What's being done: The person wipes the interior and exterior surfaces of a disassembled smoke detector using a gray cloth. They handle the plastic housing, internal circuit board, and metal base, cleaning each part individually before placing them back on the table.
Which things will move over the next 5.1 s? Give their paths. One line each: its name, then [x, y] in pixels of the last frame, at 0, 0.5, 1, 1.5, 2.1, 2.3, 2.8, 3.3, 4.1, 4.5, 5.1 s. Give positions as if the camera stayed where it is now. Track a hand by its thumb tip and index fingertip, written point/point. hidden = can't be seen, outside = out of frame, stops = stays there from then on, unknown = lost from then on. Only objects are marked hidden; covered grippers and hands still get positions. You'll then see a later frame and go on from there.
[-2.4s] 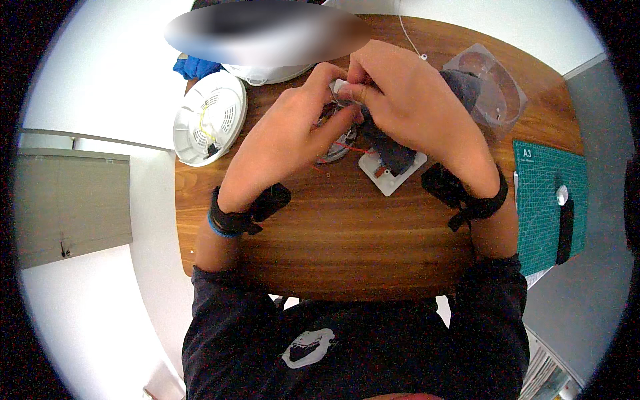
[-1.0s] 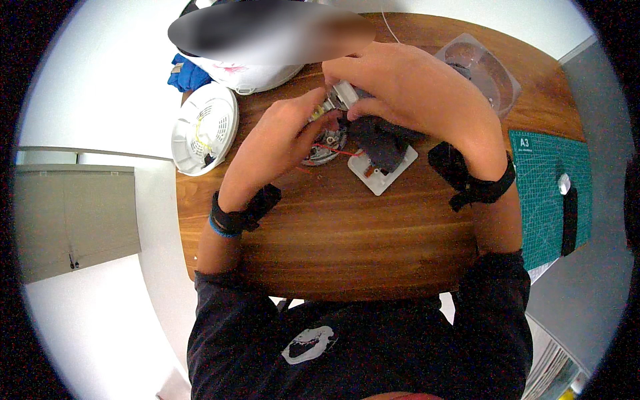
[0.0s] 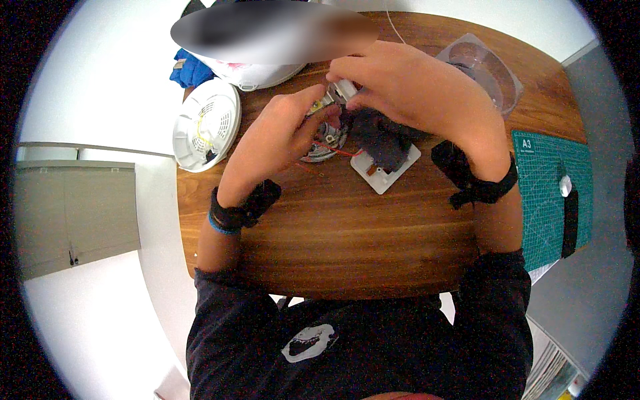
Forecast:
gray cloth: [388, 135] [388, 135] [388, 135] [388, 135] [388, 135] [388, 135] [388, 135] [387, 126] [390, 98] [387, 106] [386, 110]
small white plastic button cap: [346, 90] [336, 93] [315, 105] [323, 120] [389, 84] [386, 87] [347, 81] [333, 83] [342, 89] [339, 78] [342, 79]
round metal plate with lever and wires: [322, 136] [316, 136] [289, 142] [281, 130] [263, 131] [266, 131] [279, 143] stops
left hand: [330, 113]/[332, 101] [318, 112]/[324, 104] [300, 125]/[309, 115] [287, 145]/[309, 113] [289, 149]/[302, 121] [303, 149]/[309, 127] [345, 92]/[338, 70] [331, 94]/[330, 77] [335, 95]/[333, 83] [331, 84]/[333, 72] [333, 85]/[335, 72]
right hand: [355, 99]/[339, 76] [340, 102]/[333, 83] [325, 116]/[303, 98] [326, 137]/[320, 107] [392, 90]/[374, 76] [390, 92]/[380, 73] [352, 83]/[346, 66] [359, 104]/[356, 73] [381, 73]/[376, 64] [361, 86]/[359, 71] [365, 76]/[371, 61]

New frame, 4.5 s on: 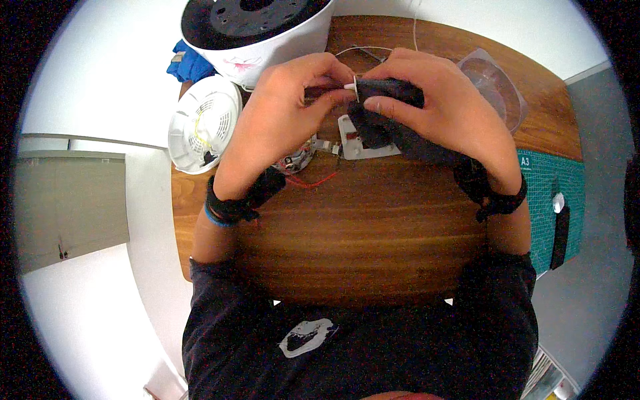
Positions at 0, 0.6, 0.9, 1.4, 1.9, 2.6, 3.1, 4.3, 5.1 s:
gray cloth: [406, 128] [404, 131] [401, 133] [401, 130] [402, 140] [396, 137] [399, 125] [398, 134] [399, 135]
small white plastic button cap: [353, 88] [357, 90] [357, 93] [357, 99] [366, 92] [363, 91] [360, 90] [366, 102] [371, 102]
left hand: [344, 93]/[347, 81] [346, 95]/[349, 82] [350, 99]/[349, 87] [347, 103]/[353, 86] [355, 97]/[358, 82] [350, 97]/[359, 83] [351, 98]/[360, 86] [354, 105]/[365, 94] [354, 107]/[367, 93]
right hand: [377, 100]/[375, 84] [381, 89]/[388, 74] [371, 96]/[372, 76] [371, 101]/[375, 84] [376, 115]/[378, 98] [369, 115]/[375, 95] [375, 93]/[378, 78] [375, 107]/[386, 85] [370, 117]/[396, 92]

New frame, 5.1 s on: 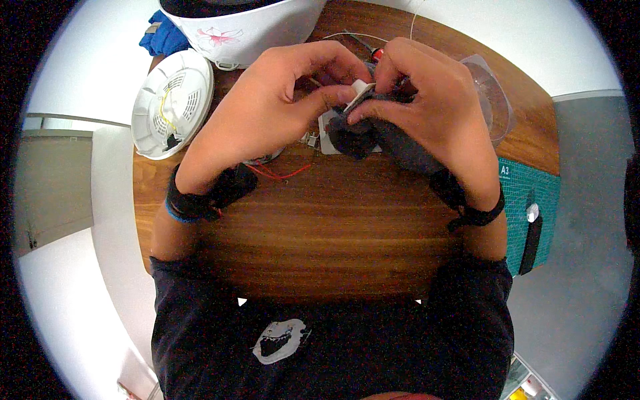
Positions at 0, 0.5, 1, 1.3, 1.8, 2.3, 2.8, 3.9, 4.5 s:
gray cloth: [387, 133] [389, 133] [398, 115] [385, 127] [380, 124] [372, 123] [369, 130] [416, 124] [422, 118]
small white plastic button cap: [360, 94] [356, 100] [349, 89] [345, 89] [349, 88] [340, 78] [335, 81] hidden [314, 74]
left hand: [341, 97]/[358, 84] [338, 104]/[356, 92] [337, 93]/[349, 77] [344, 97]/[358, 63] [343, 100]/[360, 49] [331, 93]/[346, 39] [328, 93]/[346, 46] [324, 116]/[331, 97] [327, 159]/[343, 143]
right hand: [357, 111]/[391, 86] [362, 111]/[391, 83] [391, 70]/[400, 52] [368, 97]/[366, 81] [369, 96]/[362, 75] [365, 95]/[358, 75] [357, 98]/[354, 75] [398, 78]/[411, 49] [435, 116]/[431, 88]

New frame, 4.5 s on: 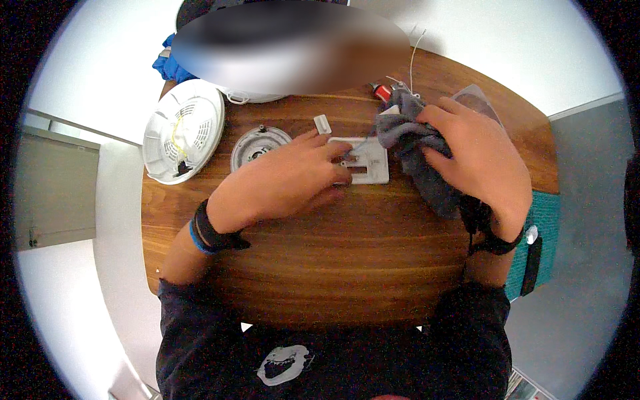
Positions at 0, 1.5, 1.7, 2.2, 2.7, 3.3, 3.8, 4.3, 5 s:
gray cloth: [420, 152] [411, 181] [409, 180] [357, 183] [353, 169] [353, 171] [353, 184] [361, 177] [337, 205]
round metal plate with lever and wires: [262, 157] [314, 171] [319, 172] [315, 170] [314, 168] [318, 175] [316, 177] [318, 175] [321, 171]
left hand: [331, 193]/[346, 178] [310, 171]/[337, 144] [320, 167]/[342, 129] [311, 168]/[330, 121] [309, 164]/[314, 127] [306, 169]/[309, 152] [304, 170]/[317, 146] [304, 170]/[318, 150] [298, 179]/[300, 129]
right hand: [433, 149]/[428, 122] [429, 158]/[399, 135] [419, 163]/[393, 149] [366, 181]/[347, 163] [362, 180]/[346, 164] [365, 169]/[346, 151] [368, 183]/[341, 172] [368, 182]/[351, 163] [347, 234]/[342, 206]

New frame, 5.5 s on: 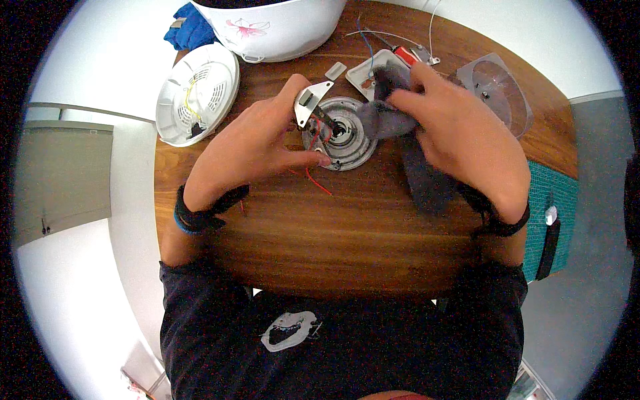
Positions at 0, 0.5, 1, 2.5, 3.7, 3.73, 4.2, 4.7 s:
gray cloth: [408, 135] [363, 103] [362, 98] [444, 79] [380, 85] [380, 85] [337, 82] [348, 76]
round metal plate with lever and wires: [340, 133] [340, 142] [339, 140] [331, 126] [335, 72] [335, 72] [311, 94] [297, 56]
left hand: [320, 150]/[320, 80] [317, 139]/[324, 102] [318, 141]/[326, 103] [296, 108]/[284, 73] [308, 124]/[276, 52] [311, 126]/[276, 52] [312, 145]/[253, 32] [343, 136]/[283, 6]
right hand: [419, 125]/[395, 103] [381, 144]/[356, 117] [378, 135]/[363, 126] [448, 40]/[461, 26] [351, 93]/[381, 42] [352, 94]/[380, 44] [351, 132]/[354, 100] [358, 117]/[363, 77]

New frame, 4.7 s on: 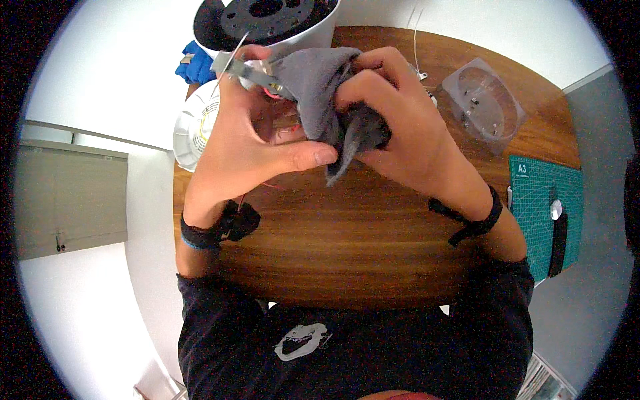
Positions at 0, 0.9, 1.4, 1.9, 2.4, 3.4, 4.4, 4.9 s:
gray cloth: [332, 103] [358, 97] [382, 102] [391, 115] [361, 83] [408, 77] [424, 67] [352, 134]
round metal plate with lever and wires: [287, 92] [311, 68] [332, 77] [346, 78] [305, 59] [335, 67] [343, 69] [353, 58]
left hand: [330, 154]/[273, 48] [323, 120]/[267, 4] [338, 135]/[278, 16] [338, 136]/[275, 16] [338, 127]/[278, 16] [334, 110]/[296, 19] [296, 50]/[282, 36] [306, 54]/[286, 37]
right hand: [346, 138]/[341, 103] [352, 112]/[360, 47] [351, 106]/[374, 28] [374, 79]/[391, 38] [362, 114]/[365, 58] [411, 69]/[423, 18] [449, 73]/[436, 35] [375, 127]/[351, 109]

